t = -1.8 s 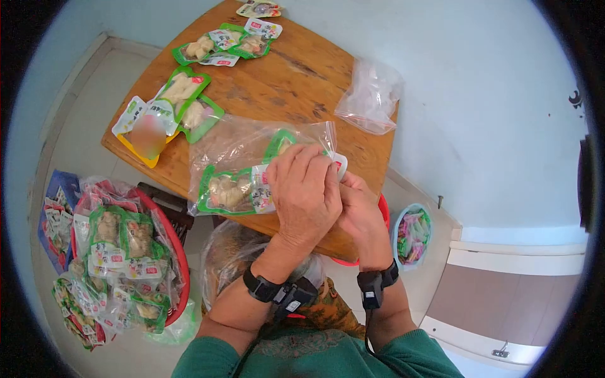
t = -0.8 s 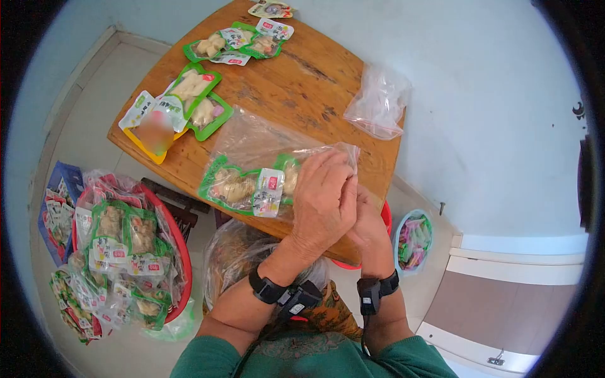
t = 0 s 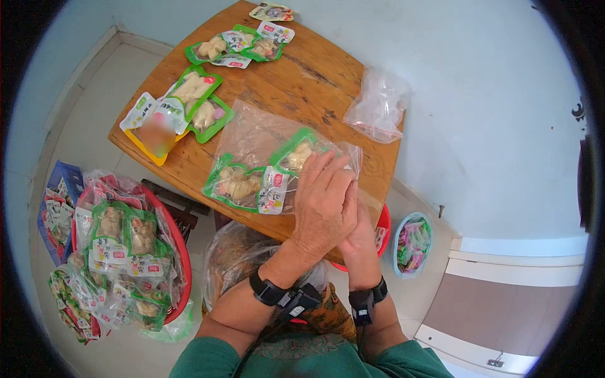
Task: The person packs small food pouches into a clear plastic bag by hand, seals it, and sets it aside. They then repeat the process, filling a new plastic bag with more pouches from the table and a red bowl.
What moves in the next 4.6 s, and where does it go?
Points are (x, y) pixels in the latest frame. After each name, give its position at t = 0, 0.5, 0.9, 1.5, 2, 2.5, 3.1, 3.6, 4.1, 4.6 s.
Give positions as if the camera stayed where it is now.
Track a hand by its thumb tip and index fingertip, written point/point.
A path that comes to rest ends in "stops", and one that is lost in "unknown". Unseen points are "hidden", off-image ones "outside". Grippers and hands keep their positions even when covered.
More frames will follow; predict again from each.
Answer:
clear zip plastic bag: (282, 165) (280, 168) (279, 169) (272, 168) (265, 169) (265, 170) (274, 170) stops
green food pouch with white label: (304, 158) (278, 150) (262, 150) (253, 148) (255, 147) (256, 147) stops
green food pouch with white label: (268, 43) (268, 43) (268, 43) (268, 43) (266, 40) (284, 51) (299, 68) (300, 73) (294, 84) (341, 95)
left hand: (349, 184)/(350, 175) (354, 185)/(355, 178) (351, 182)/(351, 176) (345, 180)/(343, 172) (342, 184)/(337, 177) stops
right hand: (349, 185)/(336, 172) (330, 201)/(327, 179) (313, 208)/(313, 181) (369, 145)/(361, 152) (255, 53)/(256, 39) (282, 72)/(268, 63) (319, 47)/(316, 39) (297, 77)/(308, 38) (270, 83)/(295, 59) (338, 80)/(348, 64)

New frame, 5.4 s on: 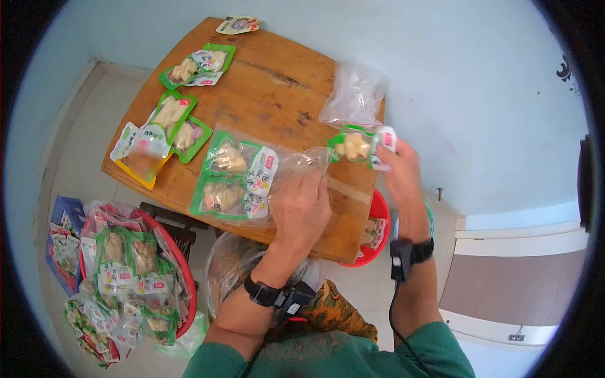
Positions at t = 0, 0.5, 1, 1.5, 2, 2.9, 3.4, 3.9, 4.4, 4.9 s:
clear zip plastic bag: (260, 180) (262, 180) (266, 181) (263, 183) (261, 186) (249, 189) (246, 189) (241, 189) (239, 187) (244, 190)
green food pouch with white label: (361, 146) (352, 196) (287, 184) (240, 192) (230, 203) (224, 208) stops
green food pouch with white label: (189, 68) (189, 68) (189, 68) (189, 68) (189, 68) (189, 68) (189, 68) (186, 69) (188, 67) (276, 54)
left hand: (319, 182)/(318, 176) (326, 184)/(326, 176) (332, 186)/(334, 176) (333, 189)/(335, 179) (329, 184)/(329, 177) (302, 168)/(300, 163) (291, 165)/(290, 160) (291, 167)/(291, 160) (290, 172)/(291, 164) (298, 169)/(297, 163)
right hand: (376, 148)/(371, 139) (368, 198)/(364, 187) (327, 195)/(319, 183) (302, 213)/(302, 191) (292, 224)/(290, 198) (279, 210)/(274, 186) (321, 143)/(313, 146) (185, 64)/(188, 46) (191, 78)/(188, 52) (293, 61)/(302, 53)

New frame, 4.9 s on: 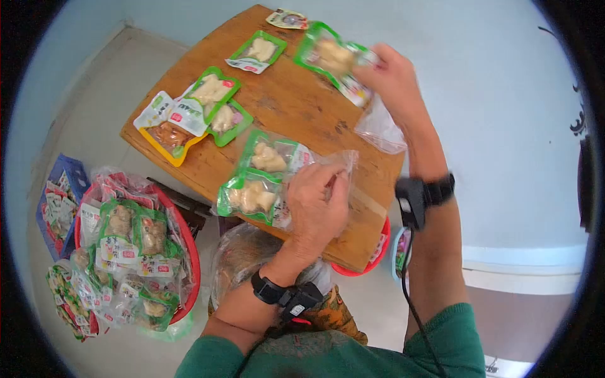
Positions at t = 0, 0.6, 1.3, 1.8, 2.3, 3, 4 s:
clear zip plastic bag: (284, 186) (299, 188) (302, 185) (298, 181) (295, 180) (293, 178) (283, 181)
green food pouch with white label: (276, 158) (287, 161) (271, 155) (255, 147) hidden hidden hidden
green food pouch with white label: (336, 60) (375, 212) (304, 172) (287, 170) (288, 156) (279, 148) (271, 148)
left hand: (341, 175)/(341, 169) (353, 185)/(358, 180) (365, 195)/(370, 185) (362, 193)/(370, 184) (365, 202)/(374, 190) (347, 183)/(356, 170) (329, 170)/(323, 145)
right hand: (354, 72)/(362, 66) (384, 209)/(387, 199) (345, 183)/(338, 164) (339, 167)/(324, 144) (322, 178)/(312, 156) (304, 166)/(297, 148) (308, 198)/(304, 180)

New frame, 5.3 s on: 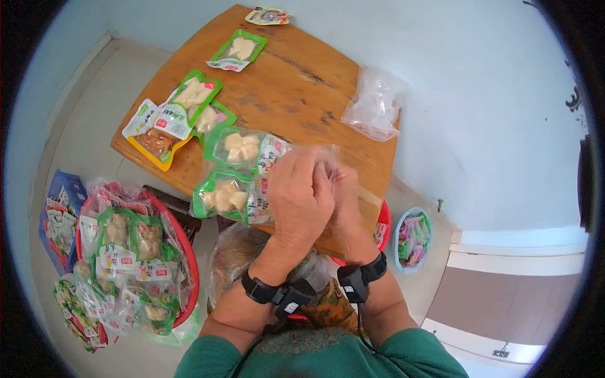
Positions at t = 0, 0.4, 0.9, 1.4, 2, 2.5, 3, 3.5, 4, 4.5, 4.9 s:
clear zip plastic bag: (269, 180) (277, 183) (284, 199) (382, 277) (424, 325) (399, 337) (421, 339) (411, 344) (382, 355) (401, 313) (376, 291)
green food pouch with white label: (233, 197) (243, 207) (245, 211) hidden hidden hidden hidden hidden hidden hidden hidden
green food pouch with white label: (249, 149) (267, 158) (280, 171) hidden hidden hidden hidden hidden hidden hidden hidden
left hand: (318, 166)/(317, 147) (305, 206)/(313, 183) (313, 228)/(317, 204) (366, 271)/(347, 241) (391, 313)/(386, 302) (362, 332)/(353, 324) (404, 335)/(407, 338) (393, 331)/(396, 330) (343, 336)/(340, 333) (412, 315)/(407, 312) (390, 269)/(375, 265)
right hand: (310, 167)/(305, 168) (329, 148)/(327, 128) (340, 160)/(334, 153) (419, 230)/(412, 214) (461, 286)/(459, 282) (436, 300)/(431, 298) (424, 312)/(421, 312) (420, 309)/(410, 305) (432, 297)/(424, 299) (424, 300)/(415, 300) (412, 271)/(409, 262)

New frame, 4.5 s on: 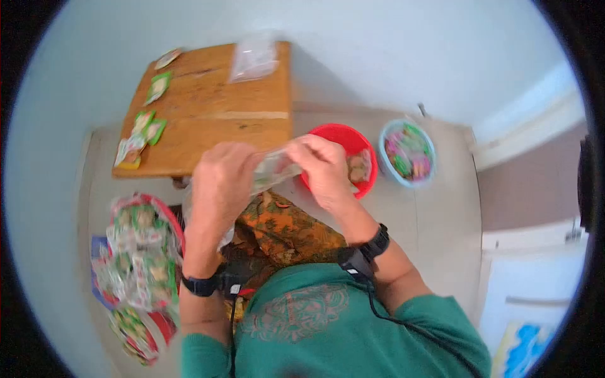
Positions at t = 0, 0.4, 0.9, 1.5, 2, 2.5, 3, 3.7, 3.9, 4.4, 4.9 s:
clear zip plastic bag: (272, 170) (263, 168) (249, 175) (260, 158) (341, 158) (338, 153) (348, 160) (323, 152) (323, 152) hidden hidden
left hand: (258, 159)/(255, 158) (255, 142)/(246, 146) (252, 147)/(247, 156) (243, 131)/(244, 140) (293, 125)/(286, 121) (293, 126)/(288, 120) (293, 128)/(286, 120) (294, 121)/(288, 114) (288, 123)/(284, 111) (130, 142)/(124, 138) (138, 161)/(125, 157)
right hand: (290, 148)/(282, 153) (289, 137)/(287, 132) (267, 180)/(259, 158) (288, 166)/(287, 154) (347, 165)/(350, 167) (342, 153)/(345, 158) (355, 161)/(357, 164) (287, 82)/(287, 73) (259, 89)/(257, 81) (169, 107)/(163, 97) (141, 138)/(139, 128)

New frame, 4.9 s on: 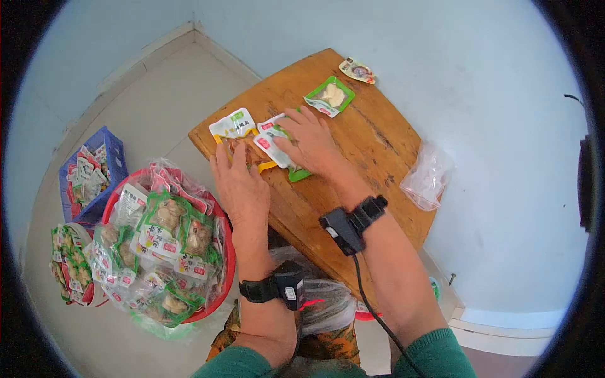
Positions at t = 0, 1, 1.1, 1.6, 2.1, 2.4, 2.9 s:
yellow food pouch: (241, 140) (256, 139) (258, 139) (258, 139) (265, 134) (273, 131) (290, 129)
long green pouch of pale strips: (284, 132) (375, 169) (384, 168) stops
green pouch with pink spot: (299, 167) (333, 169) (339, 169) (338, 176) stops
green pouch of pale slices: (330, 96) (330, 96) (330, 96) (329, 97) (346, 147) stops
left hand: (250, 169)/(238, 145) (254, 165)/(248, 142) (256, 164)/(250, 141) (275, 167)/(250, 140) (278, 166)/(267, 136) (285, 162)/(276, 133) (292, 144)/(279, 130)
right hand: (278, 143)/(280, 122) (329, 186)/(327, 159) (338, 174)/(338, 150) (330, 119)/(329, 116) (366, 184)/(362, 167) (410, 217)/(410, 207) (426, 213)/(432, 204)

